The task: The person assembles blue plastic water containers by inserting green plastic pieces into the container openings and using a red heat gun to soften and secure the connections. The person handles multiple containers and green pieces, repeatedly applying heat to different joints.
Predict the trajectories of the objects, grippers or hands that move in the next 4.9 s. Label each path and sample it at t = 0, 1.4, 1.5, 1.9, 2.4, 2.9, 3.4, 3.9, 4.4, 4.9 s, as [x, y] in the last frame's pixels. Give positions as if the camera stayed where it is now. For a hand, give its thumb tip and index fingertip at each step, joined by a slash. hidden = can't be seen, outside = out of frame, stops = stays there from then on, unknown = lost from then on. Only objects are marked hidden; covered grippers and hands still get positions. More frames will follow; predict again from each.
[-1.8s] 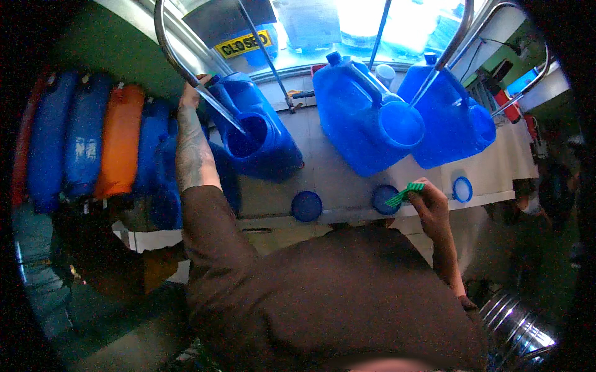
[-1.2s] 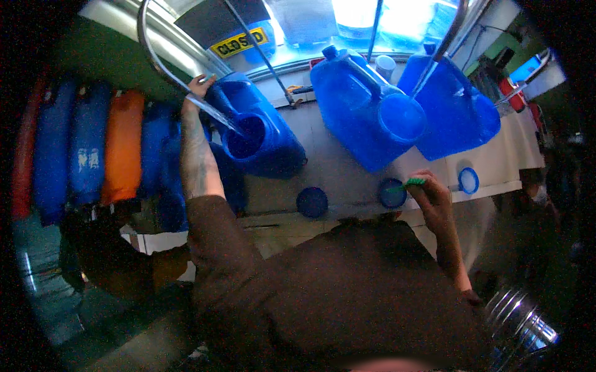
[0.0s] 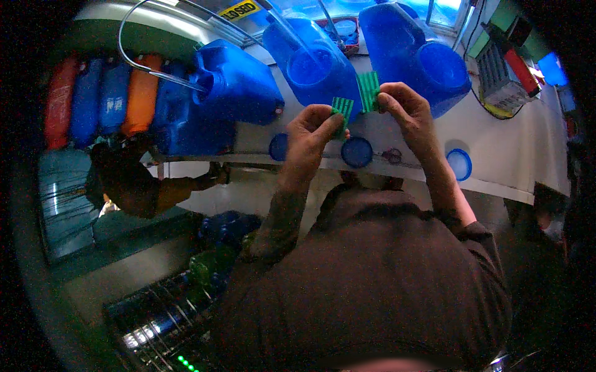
red heat gun: [520, 71] [520, 71] [520, 71] [520, 71] [520, 71] [520, 71] [520, 71] [520, 71] [520, 71] [502, 66]
green plastic seal: [342, 112] [280, 11] [282, 10] [276, 12] [277, 11] [272, 15] [285, 14] [271, 17] stops
green plastic seal: [369, 91] [405, 138] [409, 140] [415, 140] [415, 141] [419, 146] [413, 143] [389, 121] [372, 73] [356, 3]
left hand: [339, 119]/[337, 116] [277, 9]/[277, 9] [280, 8]/[282, 8] [274, 10]/[275, 10] [273, 8]/[277, 8] [270, 10]/[274, 10] [280, 13]/[282, 7] [326, 110]/[330, 100] [377, 86]/[373, 83] [355, 8]/[346, 4]
right hand: [381, 97]/[374, 95] [411, 146]/[411, 141] [414, 148]/[414, 142] [420, 149]/[419, 144] [420, 151]/[420, 147] [422, 156]/[423, 151] [418, 152]/[418, 148] [397, 129]/[395, 125] [534, 97]/[535, 90] [520, 78]/[515, 63]

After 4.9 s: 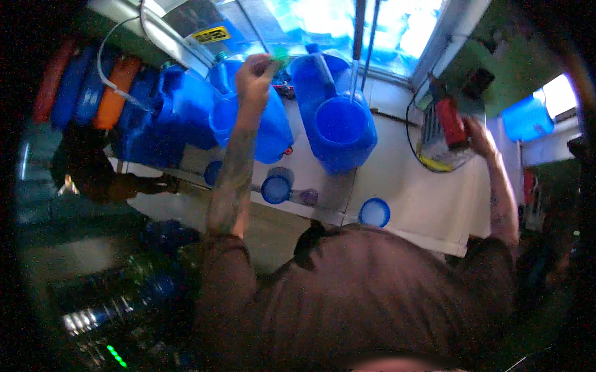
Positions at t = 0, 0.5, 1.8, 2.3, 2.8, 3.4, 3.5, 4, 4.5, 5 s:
red heat gun: [450, 121] [466, 148] [551, 212] [543, 210] [532, 197] [521, 161] [518, 151] [449, 81] [408, 61] [406, 63]
green plastic seal: [280, 59] [290, 39] [303, 37] [298, 32] [291, 39] [311, 45] stops
left hand: [277, 65]/[272, 59] [296, 45]/[291, 40] [302, 38]/[299, 35] [305, 38]/[302, 31] [295, 43]/[287, 38] [310, 42]/[308, 42] [313, 41]/[313, 40] [310, 50]/[310, 43] [310, 42]/[309, 43] [296, 40]/[292, 47]
right hand: [466, 134]/[463, 119] [447, 172]/[456, 161] [534, 190]/[537, 178] [531, 187]/[529, 175] [528, 184]/[524, 173] [499, 158]/[496, 149] [495, 153]/[489, 143] [451, 92]/[434, 90] [407, 66]/[395, 72] [408, 68]/[393, 75]

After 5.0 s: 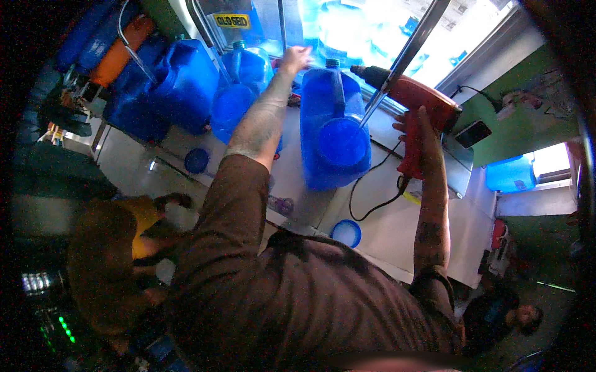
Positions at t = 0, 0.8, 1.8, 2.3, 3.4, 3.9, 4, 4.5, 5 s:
red heat gun: [418, 101] [485, 200] [286, 65] [290, 64] [437, 309] [255, 186] [225, 147] [200, 41] [196, 40]
left hand: [317, 50]/[309, 55] [344, 77]/[342, 56] [247, 48]/[251, 44] [249, 41]/[252, 38] [261, 41]/[261, 35] [121, 58]/[124, 51] [127, 48]/[131, 43] [192, 38]/[192, 35] [189, 38]/[191, 38]
right hand: [421, 107]/[403, 110] [469, 204]/[463, 195] [281, 74]/[282, 84] [281, 73]/[284, 82] [396, 319]/[407, 307] [234, 206]/[243, 183] [204, 157]/[221, 148] [189, 48]/[200, 52] [185, 48]/[195, 53]

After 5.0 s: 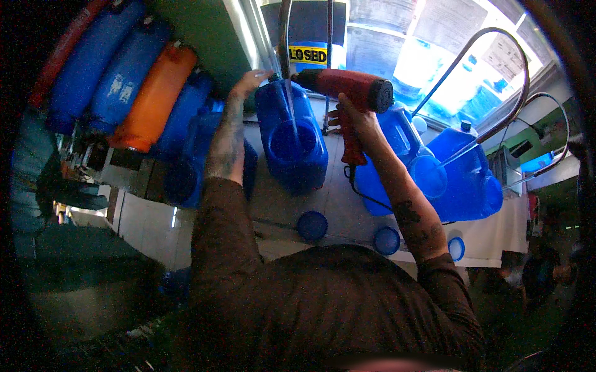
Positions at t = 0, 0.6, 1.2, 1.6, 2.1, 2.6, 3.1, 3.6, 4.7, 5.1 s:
red heat gun: [348, 87] [381, 125] [421, 243] [422, 246] [425, 252] [475, 250] [527, 217] [516, 181] stops
green plastic seal: [274, 78] [274, 78] [266, 77] [274, 75] [259, 76] hidden hidden hidden hidden hidden
left hand: [263, 75]/[257, 75] [267, 69]/[259, 68] [268, 72]/[263, 72] [274, 70]/[256, 70] [261, 64]/[253, 56] [324, 154]/[306, 134] [407, 181]/[388, 163] [398, 183]/[382, 164] [395, 185]/[383, 165] [389, 181]/[374, 162]
right hand: [340, 98]/[338, 103] [379, 154]/[372, 160] [414, 276]/[421, 261] [414, 277]/[424, 255] [422, 279]/[432, 254] [477, 264]/[475, 250] [524, 225]/[524, 217] [516, 180]/[513, 168] [534, 175]/[536, 168] [538, 168]/[531, 154]

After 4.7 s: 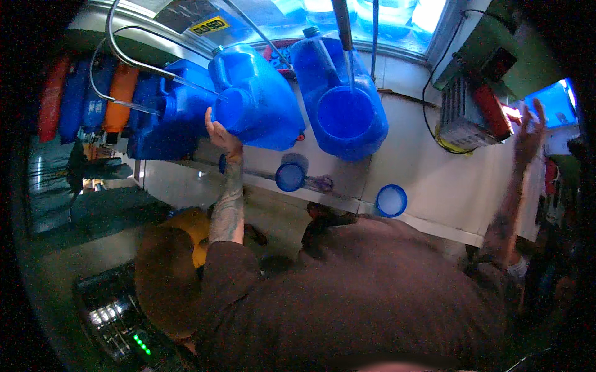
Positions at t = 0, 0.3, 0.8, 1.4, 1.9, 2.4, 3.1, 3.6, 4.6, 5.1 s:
left hand: [216, 124]/[211, 109] [213, 121]/[211, 107] [217, 120]/[211, 107] [215, 111]/[216, 98] [214, 117]/[215, 103] [214, 113]/[217, 100] [222, 105]/[221, 91] [222, 105]/[221, 93] [259, 79]/[258, 74] [213, 85]/[214, 78]
right hand: [521, 107]/[525, 96] [412, 38]/[393, 20] outside [392, 63]/[394, 61] [384, 97]/[388, 91] [393, 102]/[399, 91] [401, 260]/[410, 259] [388, 227]/[388, 229] [384, 259]/[386, 263] [378, 254]/[386, 256]

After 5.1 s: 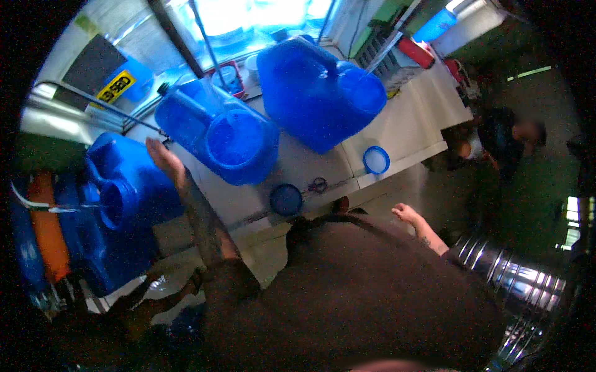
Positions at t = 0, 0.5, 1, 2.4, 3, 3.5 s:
left hand: [154, 143]/[148, 137] [199, 157]/[187, 142] [195, 153]/[175, 146] [183, 162]/[171, 154] stops
right hand: [391, 210]/[395, 208] [396, 169]/[404, 158] [391, 168]/[408, 158] stops

